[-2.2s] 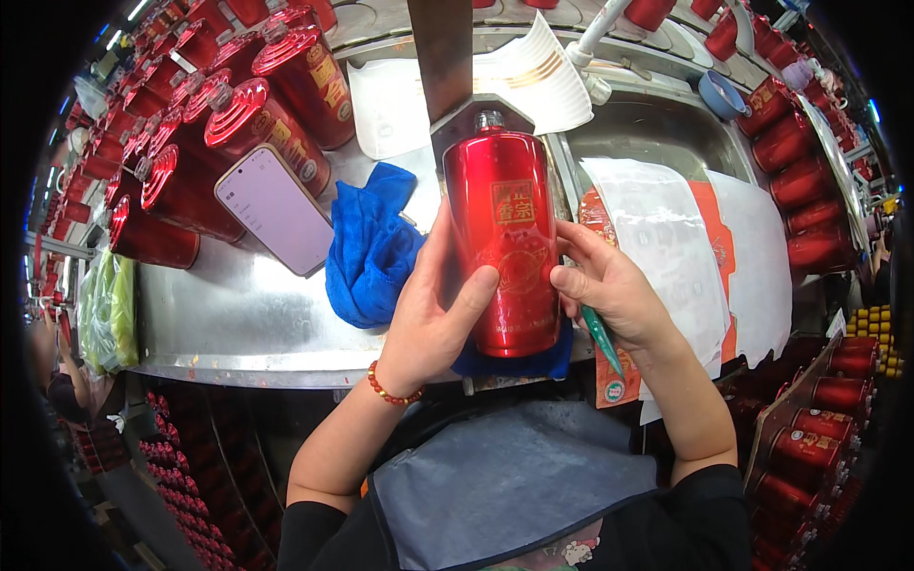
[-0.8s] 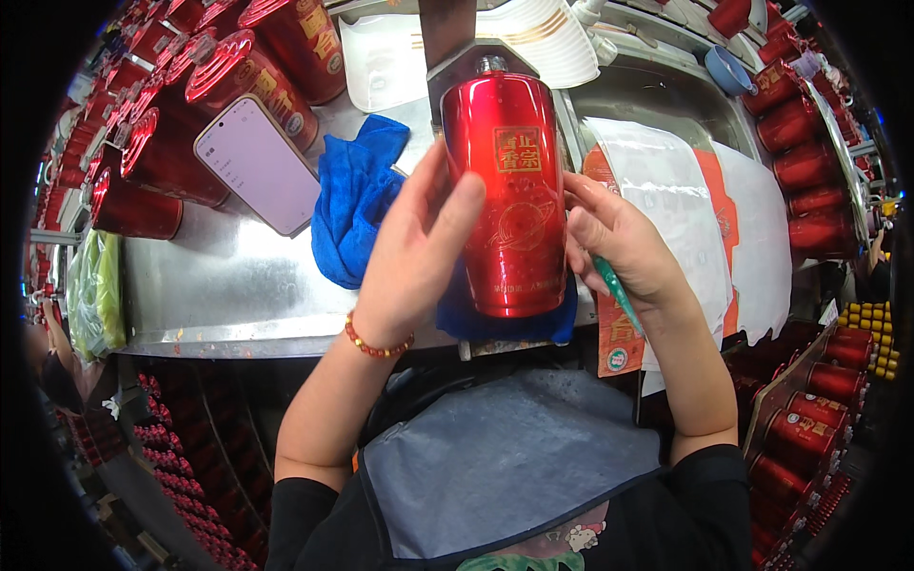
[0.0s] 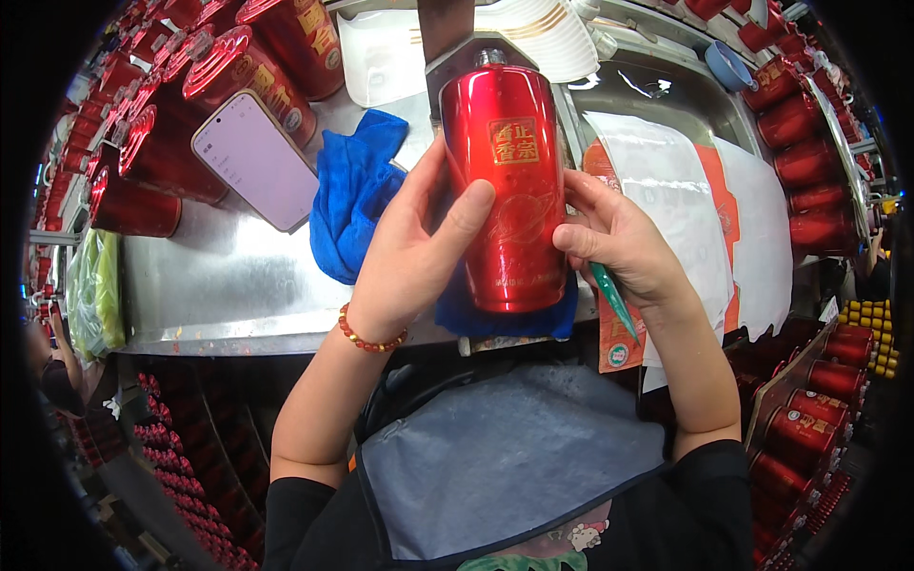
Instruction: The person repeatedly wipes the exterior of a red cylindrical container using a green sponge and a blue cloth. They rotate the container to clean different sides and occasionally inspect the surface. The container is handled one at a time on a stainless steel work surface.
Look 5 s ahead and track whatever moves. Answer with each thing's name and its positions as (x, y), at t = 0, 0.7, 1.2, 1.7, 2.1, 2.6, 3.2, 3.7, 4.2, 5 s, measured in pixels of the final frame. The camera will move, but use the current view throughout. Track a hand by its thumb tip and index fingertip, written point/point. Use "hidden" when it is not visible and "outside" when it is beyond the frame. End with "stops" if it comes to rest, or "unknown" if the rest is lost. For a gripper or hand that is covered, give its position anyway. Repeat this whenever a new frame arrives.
red bottle with gold lettering: (506, 183) (506, 182) (508, 184) (508, 183) (508, 185) (505, 184) (516, 179) (515, 179) (519, 170) (512, 182)
green plastic squeegee: (613, 298) (611, 304) (622, 207) (555, 24) (586, 179) (625, 169) (569, 332) (553, 307) (527, 315) (571, 181)
left hand: (492, 182)/(469, 130) (499, 201)/(468, 134) (510, 236)/(454, 143) (524, 249)/(451, 142) (527, 250)/(453, 143) (515, 324)/(437, 146) (526, 291)/(445, 144) (542, 275)/(445, 136) (547, 278)/(458, 141) (535, 289)/(457, 156)
right hand: (550, 226)/(534, 175) (545, 239)/(532, 173) (621, 139)/(583, 134) (534, 65)/(526, 34) (588, 176)/(580, 148) (612, 189)/(609, 158) (600, 332)/(573, 307) (590, 316)/(558, 276) (575, 307)/(522, 279) (594, 148)/(571, 112)

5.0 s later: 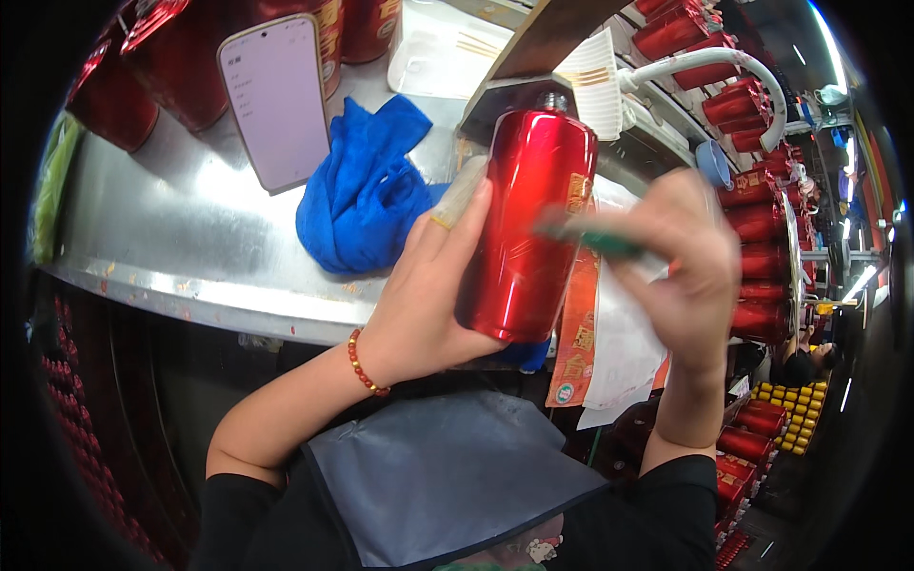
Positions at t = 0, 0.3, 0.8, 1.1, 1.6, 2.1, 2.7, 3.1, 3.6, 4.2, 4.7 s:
red bottle with gold lettering: (528, 217) (527, 225) (518, 219) (513, 211) (498, 202) (502, 209) (496, 205) (498, 206) (508, 205) (503, 217) (527, 227)
green plastic squeegee: (593, 237) (592, 202) (513, 387) (626, 220) (654, 390) (584, 442) (586, 439) (587, 436) (740, 389) (619, 193) (575, 138)
white translucent cover sheet: (626, 314) (626, 314) (626, 314) (626, 314) (626, 314) (648, 311) (664, 316) (677, 327) (722, 286) (804, 260) (804, 260)
left hand: (512, 320)/(491, 176) (500, 324)/(480, 174) (486, 328)/(478, 180) (482, 322)/(477, 177) (482, 314)/(465, 163) (490, 310)/(528, 204) (483, 311)/(504, 198) (485, 310)/(508, 199) (492, 325)/(468, 179) (497, 331)/(505, 204) (522, 335)/(538, 222)
right hand: (619, 215)/(619, 181) (608, 206)/(606, 180) (543, 362)/(531, 355) (600, 251)/(605, 219) (663, 370)/(657, 364) (588, 401)/(594, 393) (581, 410)/(585, 399) (601, 393)/(608, 397) (753, 366)/(746, 368) (622, 137)/(616, 134) (500, 49)/(508, 39)

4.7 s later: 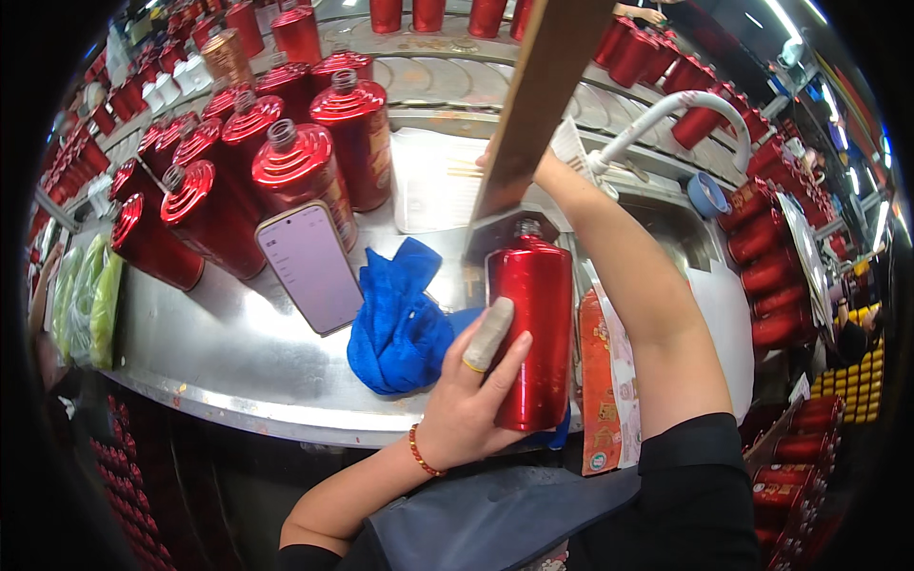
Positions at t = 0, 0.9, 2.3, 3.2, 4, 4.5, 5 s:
green plastic squeegee: (565, 227) (497, 176) (626, 200) (652, 442) (597, 460) stops
thin gold decal strip: hidden hidden (552, 183) (584, 415) (537, 417) (524, 413) (537, 414)
left hand: (544, 417)/(531, 332) (543, 414)/(536, 334) (539, 421)/(506, 315) (528, 461)/(532, 450) (522, 425)/(511, 427) (478, 412)/(473, 388) (521, 414)/(474, 332)
right hand: (482, 156)/(487, 143) (483, 161)/(491, 155) (581, 136)/(579, 136) (664, 400)/(674, 380) (554, 417)/(559, 414) (551, 409)/(560, 410) (553, 408)/(561, 409)

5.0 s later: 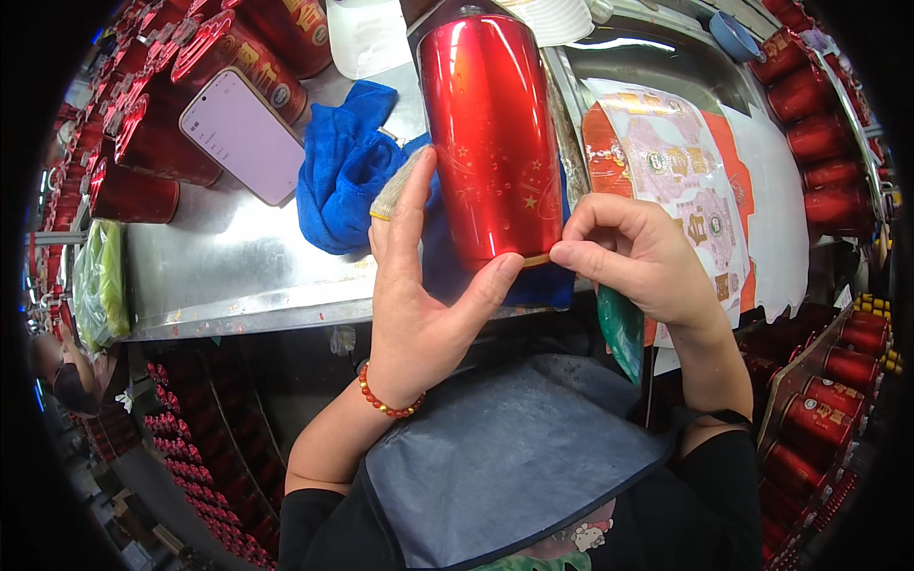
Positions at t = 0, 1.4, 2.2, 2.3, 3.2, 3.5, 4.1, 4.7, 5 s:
green plastic squeegee: (621, 328) (625, 316) (642, 331) (641, 327) (624, 323) (635, 326) (622, 317) stops
thin gold decal strip: (531, 261) (526, 264) (550, 260) (553, 259) (516, 268) (519, 265) (538, 264) (515, 268) (515, 269)
left hand: (511, 263)/(429, 153) (527, 309)/(458, 204) (526, 260)/(448, 144) (527, 260)/(447, 143) (514, 282)/(429, 148) (507, 280)/(430, 149) (502, 314)/(526, 293) (497, 259)/(447, 163) (484, 292)/(458, 225)
right hand: (555, 254)/(568, 257) (563, 250)/(573, 249) (586, 258)/(591, 272) (586, 257)/(590, 268) (567, 259)/(575, 263) (576, 257)/(584, 262) (559, 256)/(575, 258) stops

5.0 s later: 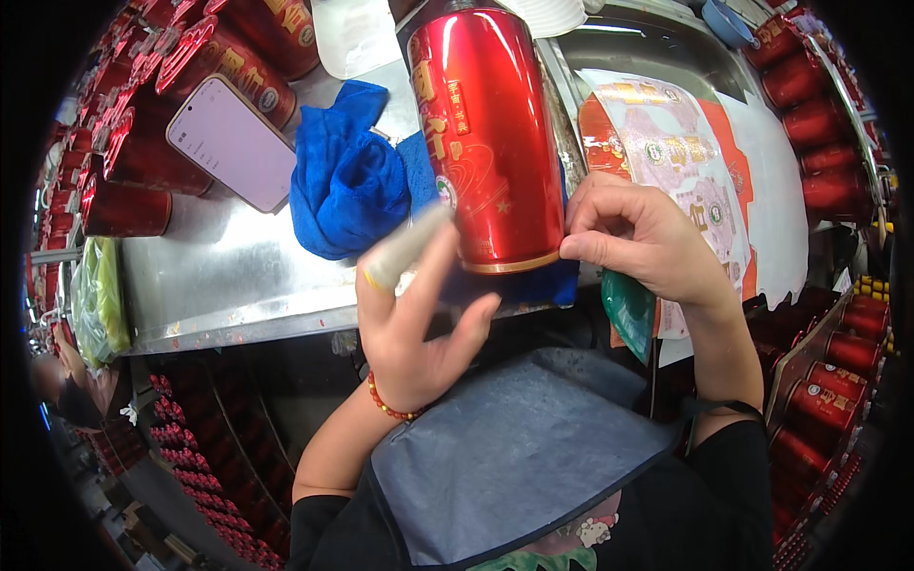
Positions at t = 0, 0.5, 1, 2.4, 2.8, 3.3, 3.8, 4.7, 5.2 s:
green plastic squeegee: (628, 310) (656, 322) (635, 310) (634, 312) (627, 308) (637, 311) (637, 308) (618, 311) (617, 310)
left hand: (486, 291)/(457, 225) (510, 264)/(490, 181) (501, 253)/(437, 156) (496, 273)/(430, 161) (488, 314)/(509, 289) (512, 255)/(490, 154) (501, 273)/(426, 163) unknown
right hand: (565, 253)/(580, 252) (591, 256)/(604, 258) (577, 245)/(590, 247) (568, 257)/(579, 255) (563, 257)/(572, 253) (574, 251)/(581, 253) (570, 252)/(579, 244) (544, 263)/(562, 214) (542, 262)/(566, 218)

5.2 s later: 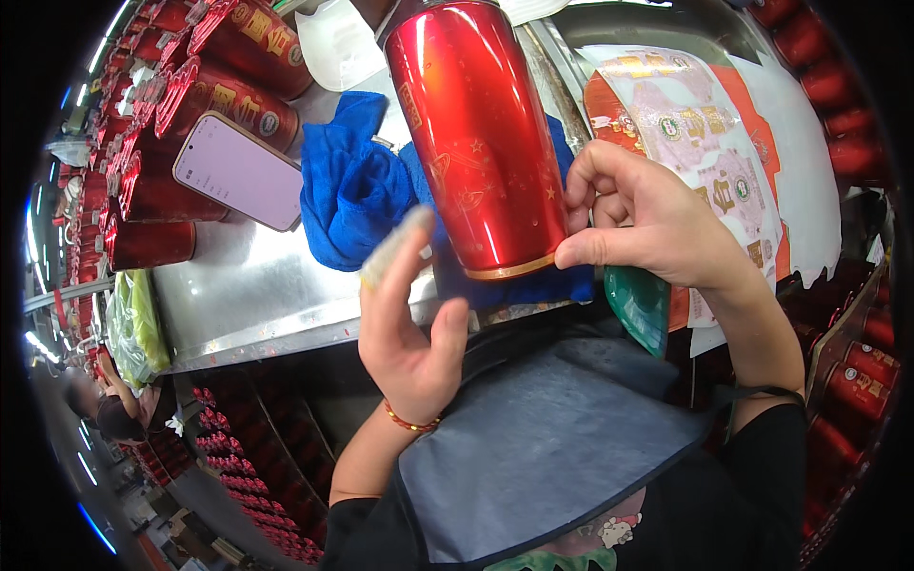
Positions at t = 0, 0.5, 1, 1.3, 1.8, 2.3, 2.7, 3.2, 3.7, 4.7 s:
green plastic squeegee: (637, 304) (636, 304) (670, 200) (593, 126) (590, 108) (575, 130) (575, 119) (573, 139) (554, 154) (638, 303)
thin gold decal strip: (514, 270) (534, 264) (532, 258) (533, 254) (536, 251) (533, 252) (530, 249) (527, 247) (533, 252) (507, 265)
left hand: (472, 298)/(420, 222) (490, 314)/(522, 297) (470, 312)/(494, 292) (475, 307)/(499, 291) stops
right hand: (554, 260)/(579, 210) (553, 261)/(575, 209) (577, 148)/(565, 119) (477, 97)/(468, 98) (457, 81)/(464, 97) (442, 116)/(463, 78) (452, 102)/(468, 99) (440, 109)/(472, 80) (414, 113)/(474, 64) (540, 260)/(534, 145)

